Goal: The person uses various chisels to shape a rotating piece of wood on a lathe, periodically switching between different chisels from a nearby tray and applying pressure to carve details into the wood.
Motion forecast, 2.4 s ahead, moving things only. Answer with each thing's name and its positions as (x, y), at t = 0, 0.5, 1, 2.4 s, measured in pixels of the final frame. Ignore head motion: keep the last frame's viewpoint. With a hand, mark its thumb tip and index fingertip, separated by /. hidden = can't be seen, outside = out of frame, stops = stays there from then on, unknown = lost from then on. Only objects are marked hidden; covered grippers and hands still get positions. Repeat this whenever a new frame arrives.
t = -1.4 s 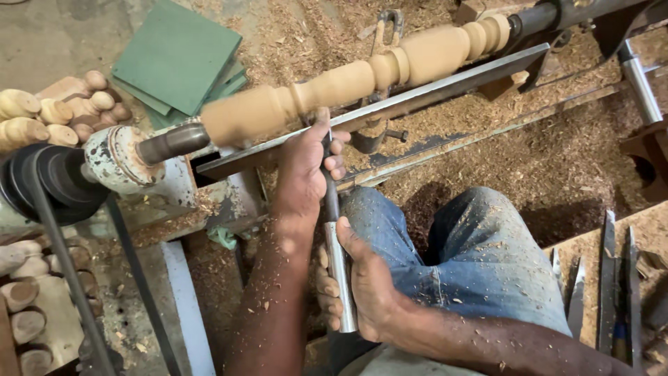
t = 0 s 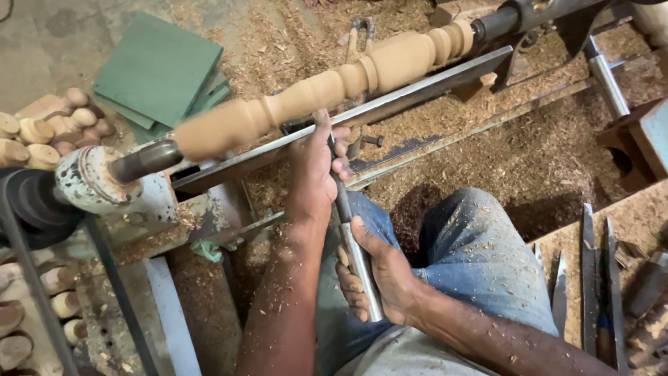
metal chisel with silver handle: (345, 222) (339, 221) (329, 221) (396, 205)
left hand: (322, 111)/(344, 134) (307, 112)/(336, 131) (295, 116)/(330, 134) (332, 109)/(368, 123)
right hand: (358, 217)/(347, 263) (351, 216)/(342, 263) (341, 216)/(333, 264) (414, 194)/(416, 239)

